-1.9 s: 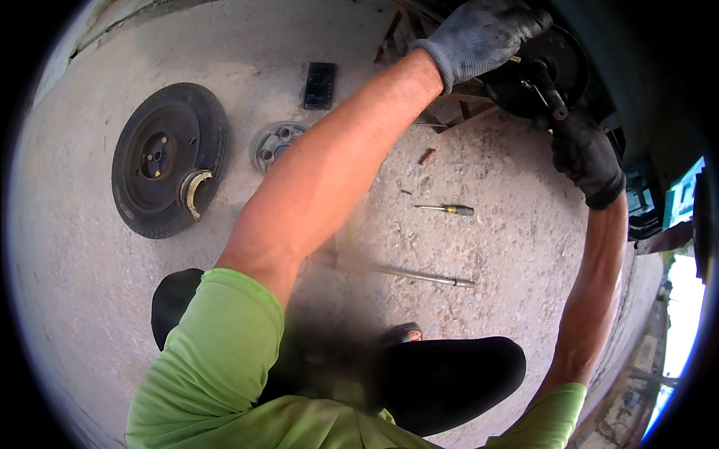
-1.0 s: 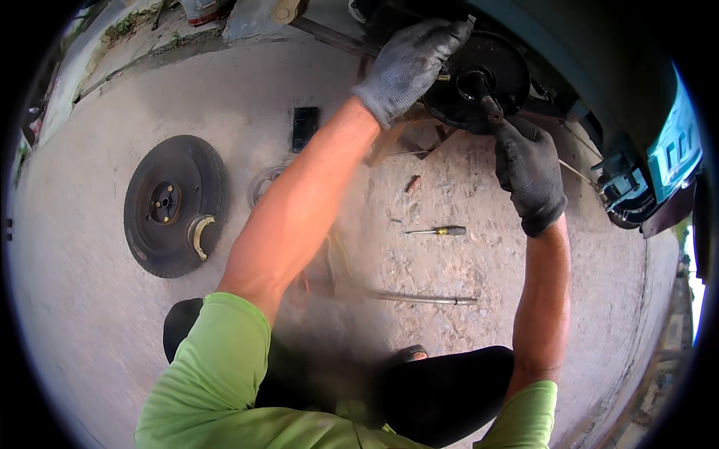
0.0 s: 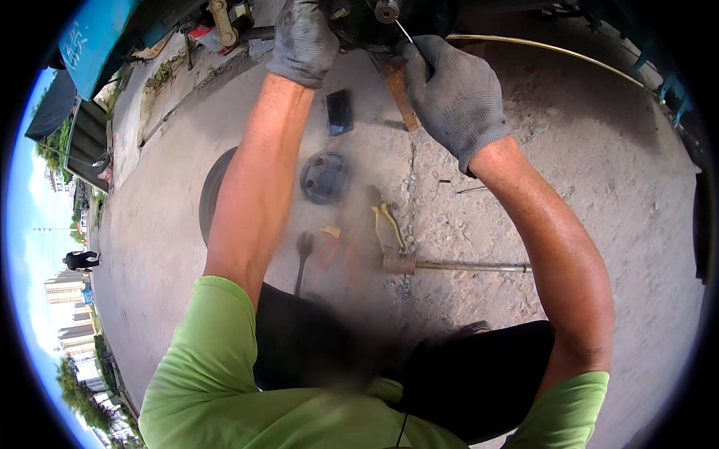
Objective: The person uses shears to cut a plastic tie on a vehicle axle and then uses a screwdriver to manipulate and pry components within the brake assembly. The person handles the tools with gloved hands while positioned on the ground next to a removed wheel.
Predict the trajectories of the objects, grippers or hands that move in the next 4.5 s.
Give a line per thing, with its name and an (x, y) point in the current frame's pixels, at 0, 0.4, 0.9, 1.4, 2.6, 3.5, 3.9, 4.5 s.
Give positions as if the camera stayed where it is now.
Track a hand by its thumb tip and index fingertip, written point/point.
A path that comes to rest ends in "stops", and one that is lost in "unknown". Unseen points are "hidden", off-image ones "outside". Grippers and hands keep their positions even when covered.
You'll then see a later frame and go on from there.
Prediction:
L-shaped metal hex key: (404, 31) (435, 28) (449, 15) (440, 18) (451, 15) (451, 17) (441, 20) (434, 23)
left hand: outside outside outside outside outside outside outside (373, 19)/outside
right hand: (413, 50)/(417, 59) (473, 13)/(449, 17) (478, 26)/(474, 20) (468, 11)/(437, 12) (461, 23)/(448, 11) (458, 31)/(465, 11) (444, 36)/(444, 20) (438, 31)/(441, 17)

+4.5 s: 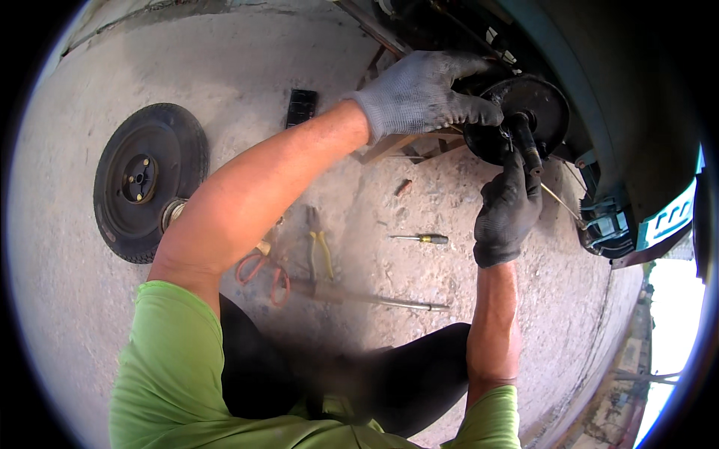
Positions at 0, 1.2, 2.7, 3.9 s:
L-shaped metal hex key: (510, 144) (526, 148) (493, 142) (516, 187)
left hand: (501, 130)/(488, 71) (465, 107)/(468, 64) (449, 90)/(455, 70) (444, 90)/(451, 71)
right hand: (513, 158)/(514, 141) (512, 159)/(503, 147) (496, 152)/(478, 145) (514, 187)/(510, 185)

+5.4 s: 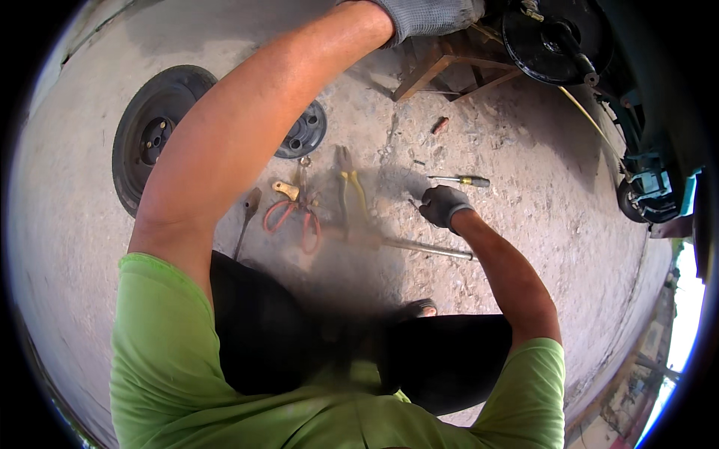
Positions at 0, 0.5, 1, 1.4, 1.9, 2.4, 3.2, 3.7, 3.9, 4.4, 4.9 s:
L-shaped metal hex key: (413, 204) (431, 215) stops
small red-handled pick: (440, 125) (459, 126) (479, 129) (495, 131) (556, 80) (544, 75) (554, 81) (556, 75) (569, 81) (463, 171) (448, 213)
left hand: outside (472, 4)/outside (474, 3)/outside (471, 6)/outside (472, 2)/outside (472, 4)/outside (473, 6)/outside (478, 4)/outside (479, 5)/outside outside (462, 7)/outside
right hand: (425, 204)/(430, 201) (446, 136)/(443, 131) (444, 137)/(451, 138) (501, 137)/(482, 146) (553, 91)/(516, 94) (536, 87)/(499, 76) (540, 95)/(515, 92) (525, 82)/(524, 80) (537, 82)/(537, 82) (459, 177)/(456, 183) (473, 186)/(471, 174)

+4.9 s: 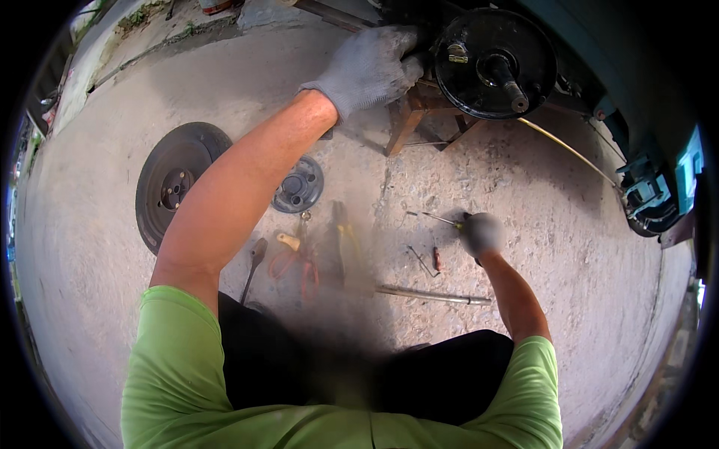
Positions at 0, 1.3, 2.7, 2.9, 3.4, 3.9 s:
yellow and black screwdriver: (456, 223) (383, 134) (429, 118) (403, 115) (426, 105) (437, 101)
right hand: (468, 230)/(467, 219) (492, 179)/(456, 174) (497, 159)/(454, 164) (478, 157)/(438, 160) (486, 145)/(435, 155) (489, 145)/(447, 162)

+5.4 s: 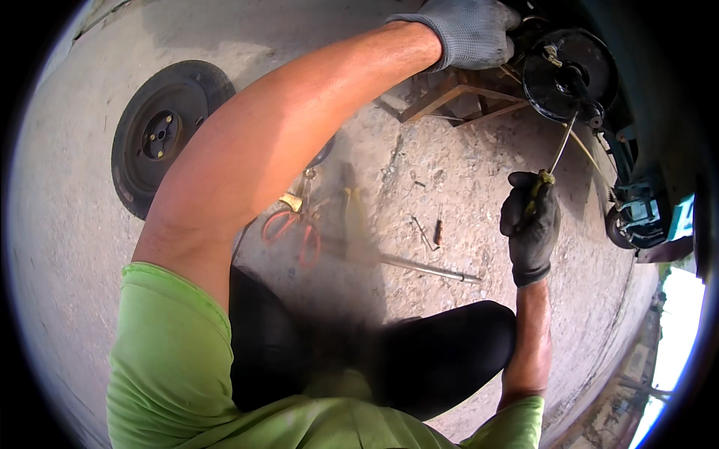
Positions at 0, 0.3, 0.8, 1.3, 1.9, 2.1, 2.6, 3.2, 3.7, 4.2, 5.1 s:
yellow and black screwdriver: (547, 176) (568, 190) (554, 154) (549, 149) (549, 150) (551, 151) (561, 151) (538, 145) (543, 153) (556, 150) (545, 157)
thin dark seal ring: (588, 110) (579, 109) (579, 109) (560, 100) (564, 102) (557, 100) (574, 107) (557, 100) (554, 100) (550, 99) (557, 100)
left hand: (514, 34)/(508, 31) (512, 32)/(509, 29) (479, 37)/(475, 31) (455, 38)/(454, 31) (473, 40)/(474, 30) (471, 41)/(473, 31) (458, 42)/(460, 34) (455, 38)/(464, 30) (473, 43)/(474, 33) (468, 42)/(470, 31) (456, 43)/(449, 38)
right hand: (554, 182)/(513, 180) (573, 201)/(529, 184) (560, 165)/(523, 160) (551, 157)/(519, 150) (554, 160)/(526, 146) (554, 160)/(527, 149) (568, 163)/(534, 147) (541, 155)/(508, 140) (546, 161)/(517, 153) (558, 158)/(528, 153) (551, 168)/(515, 159)

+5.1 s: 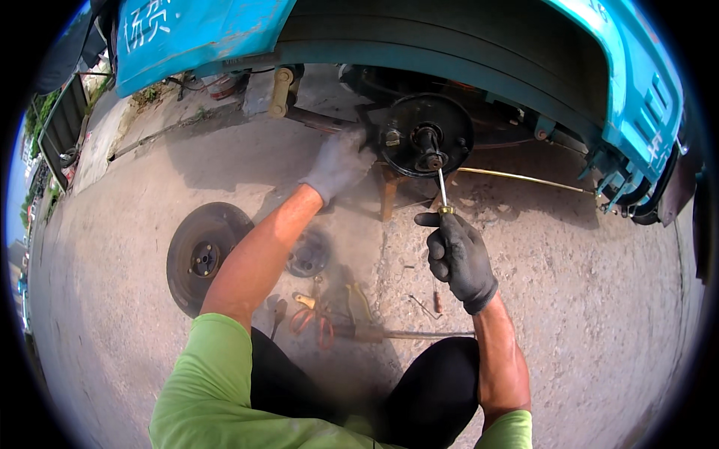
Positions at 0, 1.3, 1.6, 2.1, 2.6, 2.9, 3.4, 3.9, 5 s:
yellow and black screwdriver: (445, 209) (447, 217) (457, 217) (494, 197) (484, 156) (494, 182) (399, 271) (372, 282) (373, 300)
thin dark seal ring: (430, 162) (434, 161) (433, 159) (433, 159) (441, 160) (445, 181) (370, 280) (346, 273) (314, 257)
left hand: (367, 156)/(362, 154) (368, 159)/(365, 155) (369, 156)/(367, 152) (377, 147)/(371, 145) (382, 146)/(378, 141) (380, 146)/(378, 142) (383, 138)/(383, 121) (349, 263)/(354, 286) (308, 257)/(311, 263)
right hand: (449, 215)/(424, 223) (451, 222)/(429, 232) (457, 225)/(434, 231) (463, 203)/(461, 195) (455, 164)/(454, 163) (459, 192)/(456, 191) (392, 285)/(391, 282) (380, 277)/(364, 268) (380, 307)/(372, 296)

